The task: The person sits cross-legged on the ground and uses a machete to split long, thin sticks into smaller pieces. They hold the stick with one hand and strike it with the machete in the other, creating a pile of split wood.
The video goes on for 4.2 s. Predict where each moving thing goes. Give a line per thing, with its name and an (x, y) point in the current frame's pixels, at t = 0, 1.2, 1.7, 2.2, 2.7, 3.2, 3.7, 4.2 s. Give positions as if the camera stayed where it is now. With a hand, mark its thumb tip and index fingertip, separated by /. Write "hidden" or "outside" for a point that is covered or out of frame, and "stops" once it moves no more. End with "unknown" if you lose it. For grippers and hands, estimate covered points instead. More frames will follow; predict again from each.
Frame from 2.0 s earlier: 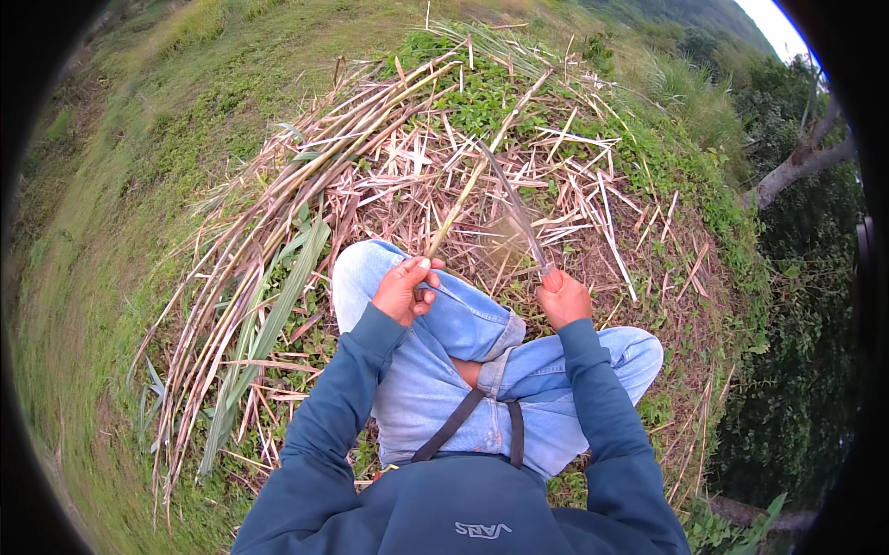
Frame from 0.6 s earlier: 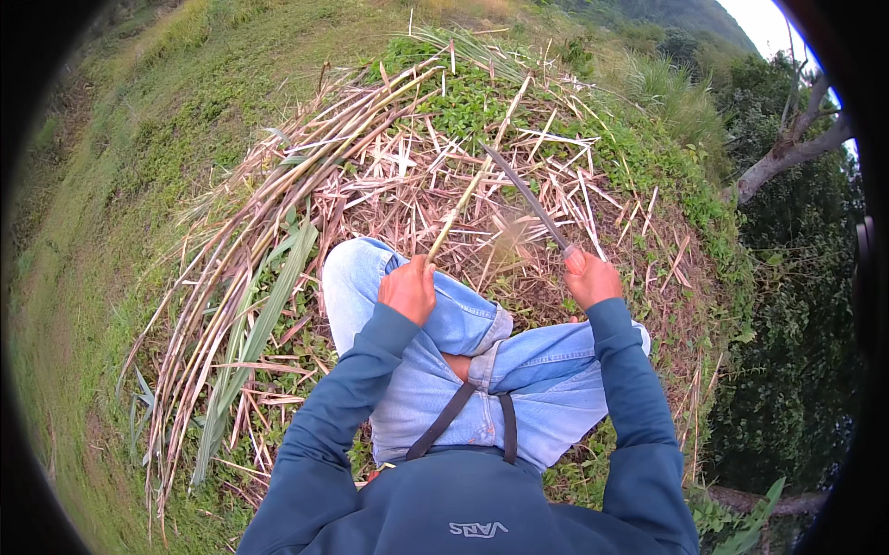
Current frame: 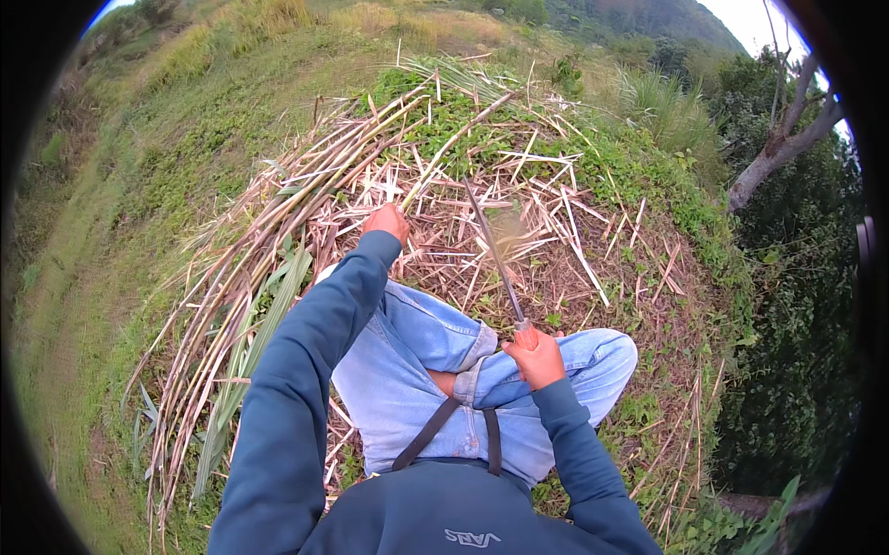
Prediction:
machete with orange handle: (500, 266) (464, 278) (464, 292) (482, 250) (491, 228) (469, 256) (449, 284) (460, 258)
long yellow-green cane stalk: (425, 178) (465, 225) (447, 244) (439, 253) (447, 238) (424, 250) (415, 247) (413, 250)
left hand: (400, 211)/(398, 216) (428, 286)/(434, 296) (396, 339)/(400, 353) (382, 340)/(373, 335) (419, 282)/(415, 285) (360, 378)/(356, 359) (359, 358)/(359, 332) (352, 367)/(352, 339)
right hand: (508, 346)/(516, 345) (519, 317)/(529, 309) (524, 324)/(532, 316) (516, 302)/(521, 282) (523, 281)/(529, 271) (518, 306)/(524, 296) (505, 309)/(514, 301) (522, 292)/(526, 279)

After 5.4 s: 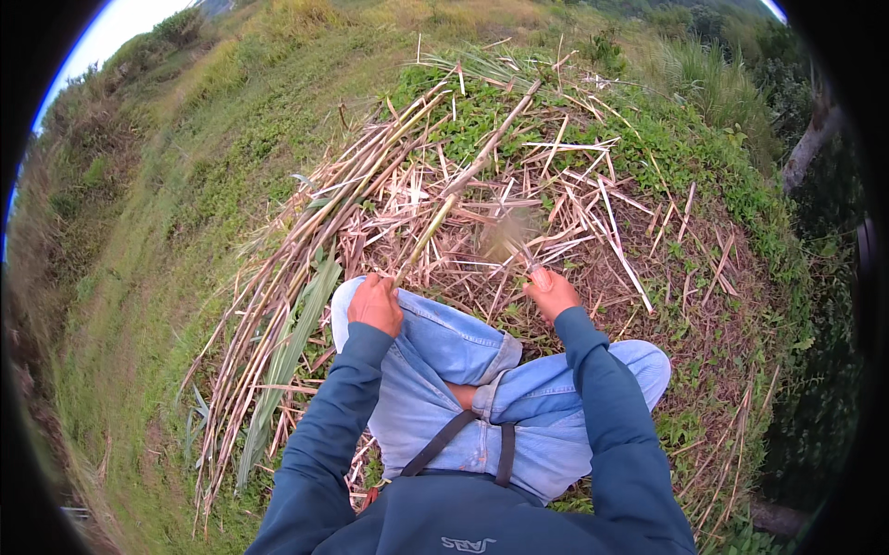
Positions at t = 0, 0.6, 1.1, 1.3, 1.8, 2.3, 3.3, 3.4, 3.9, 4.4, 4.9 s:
machete with orange handle: (514, 241) (485, 242) (478, 289) (539, 213) (492, 268) (495, 289) (492, 269) (531, 235) (494, 251) (523, 242) (491, 270)
long yellow-green cane stalk: (424, 243) (433, 265) (449, 261) (450, 270) (449, 283) (438, 291) (437, 295) (440, 290) (433, 300) (424, 302) (423, 301)
left hand: (391, 293)/(387, 281) (396, 330)/(409, 336) (409, 332)/(424, 342) (409, 340)/(423, 349) (414, 334)/(434, 339) (406, 349)/(419, 357) (394, 368)/(409, 369) (393, 363)/(409, 368) (352, 437)/(368, 449) (357, 370)/(348, 353) (394, 367)/(390, 355)
right hand: (524, 289)/(533, 285) (533, 286)/(546, 280) (539, 306)/(547, 291) (566, 268)/(576, 261) (542, 317)/(551, 307) (558, 305)/(565, 293) (545, 312)/(551, 298) (552, 294)/(561, 284) (548, 287)/(555, 278) (559, 289)/(568, 285) (539, 310)/(546, 296)

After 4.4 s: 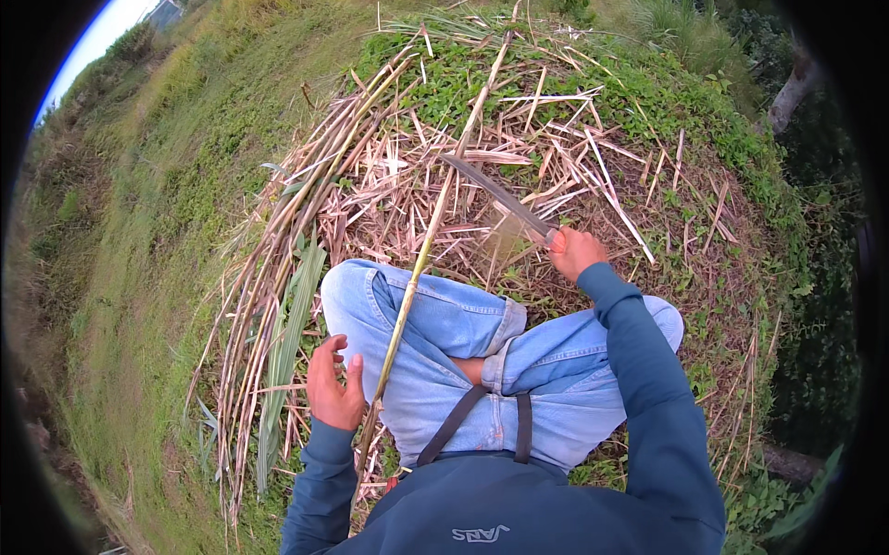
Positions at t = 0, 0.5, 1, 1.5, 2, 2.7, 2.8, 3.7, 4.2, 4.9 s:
machete with orange handle: (510, 203) (480, 236) (491, 196) (483, 242) (481, 231) (477, 248) (482, 239) (480, 245) (494, 200) (512, 204)
long yellow-green cane stalk: (414, 280) (412, 279) (422, 259) (417, 267) (415, 262) (418, 275) (422, 277) (417, 287) (422, 289) (427, 289)
left hand: (354, 364)/(341, 348) (392, 353)/(386, 341) (392, 364)/(391, 356) (384, 380)/(386, 367) (383, 382)/(387, 370) (391, 385)/(405, 380) (392, 383)/(405, 382) (380, 375)/(388, 395) (382, 389)/(378, 409) (381, 406)/(393, 425)
right hand: (554, 248)/(562, 243) (536, 273)/(541, 257) (539, 236)/(545, 218) (542, 255)/(547, 240) (547, 243)/(551, 229) (544, 259)/(546, 244) (543, 257)/(546, 241) (541, 263)/(546, 247) (537, 261)/(542, 244) (552, 248)/(556, 236)

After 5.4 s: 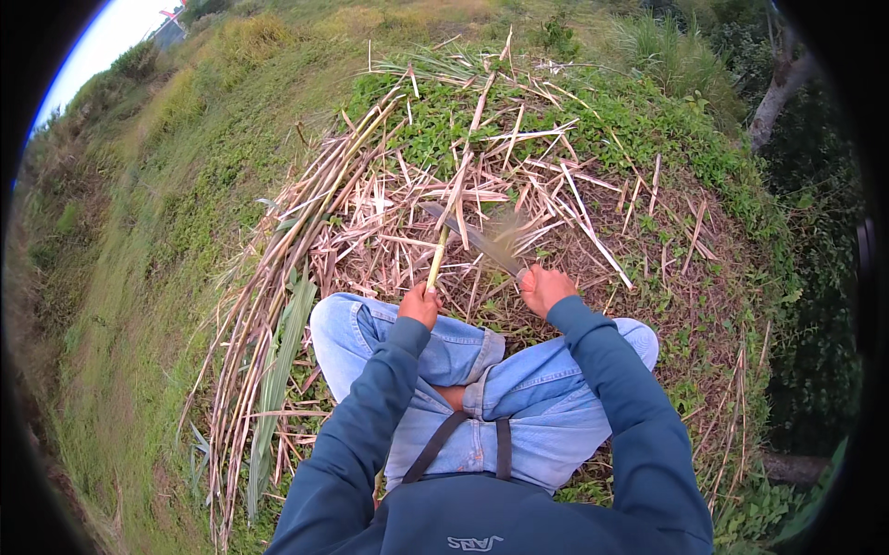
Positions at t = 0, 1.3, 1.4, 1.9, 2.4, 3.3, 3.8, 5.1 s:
machete with orange handle: (486, 247) (467, 281) (524, 184) (471, 279) (491, 238) (461, 282) (479, 236) (463, 263)
long yellow-green cane stalk: (432, 277) (416, 303) (420, 301) (417, 311) (416, 307) (412, 314) (408, 310) (407, 305)
left hand: (431, 291)/(422, 282) (386, 393)/(400, 392) (381, 406)/(396, 404) (390, 369)/(406, 382) (384, 377)/(396, 400) (381, 387)/(391, 409) (377, 390)/(378, 414) (376, 400)/(401, 410)
right hand: (528, 289)/(536, 278) (529, 267)/(531, 253) (550, 236)/(556, 227) (528, 308)/(532, 296) (538, 279)/(547, 274) (520, 300)/(524, 288) (526, 280)/(534, 272) (518, 287)/(521, 272)

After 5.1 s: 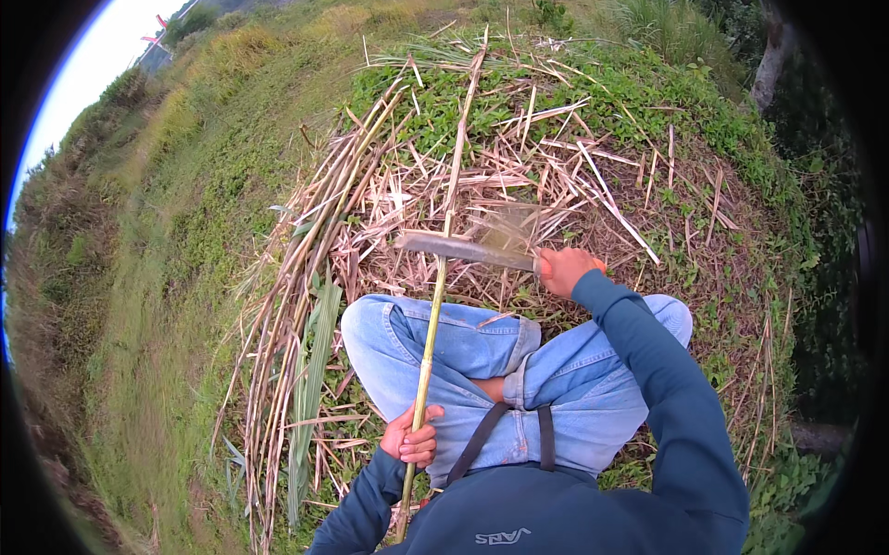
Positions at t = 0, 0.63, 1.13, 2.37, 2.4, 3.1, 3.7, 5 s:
machete with orange handle: (486, 255) (489, 251) (514, 234) (474, 298) (478, 270) (488, 238) (482, 283) (489, 273)
long yellow-green cane stalk: (436, 305) (438, 305) (454, 299) (420, 324) (421, 318) (430, 318) (427, 323) (420, 318)
left hand: (413, 404)/(440, 412) (408, 407)/(421, 416) (425, 353)/(415, 337) (401, 420)/(416, 422) (401, 419)/(416, 422) (397, 422)/(419, 439) (400, 423)/(404, 416) (395, 419)/(388, 409)
right hand: (544, 274)/(546, 259) (543, 275)/(546, 261) (560, 270)/(566, 262) (536, 294)/(536, 279) (539, 283)/(541, 270) (536, 274)/(540, 263) (541, 290)/(543, 276) (547, 279)/(549, 267)

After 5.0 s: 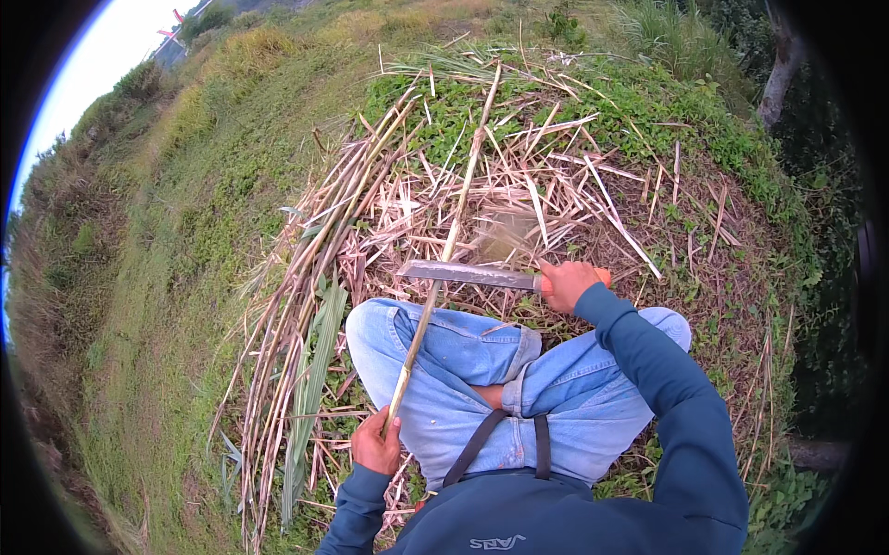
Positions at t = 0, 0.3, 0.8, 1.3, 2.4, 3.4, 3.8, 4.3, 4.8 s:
machete with orange handle: (493, 277) (484, 288) (495, 238) (495, 241) (496, 258) (512, 213) (536, 245) (528, 237) (506, 209)
long yellow-green cane stalk: (424, 319) (426, 322) (428, 317) (425, 320) (413, 327) (370, 282) (408, 276) (414, 264) (397, 297)
left hand: (395, 418)/(388, 407) (399, 423)/(403, 418) (393, 428)/(404, 428) (386, 429)/(402, 434) (384, 438)/(375, 423) (315, 384)/(310, 372) (345, 321)/(343, 317) (415, 270)/(411, 270) (367, 331)/(367, 348)
right hand: (550, 285)/(552, 273) (546, 292)/(547, 275) (548, 285)/(552, 271) (544, 283)/(548, 271) (558, 281)/(561, 270) (546, 279)/(557, 274) (553, 292)/(560, 284) (550, 294)/(559, 286) (537, 266)/(549, 257)

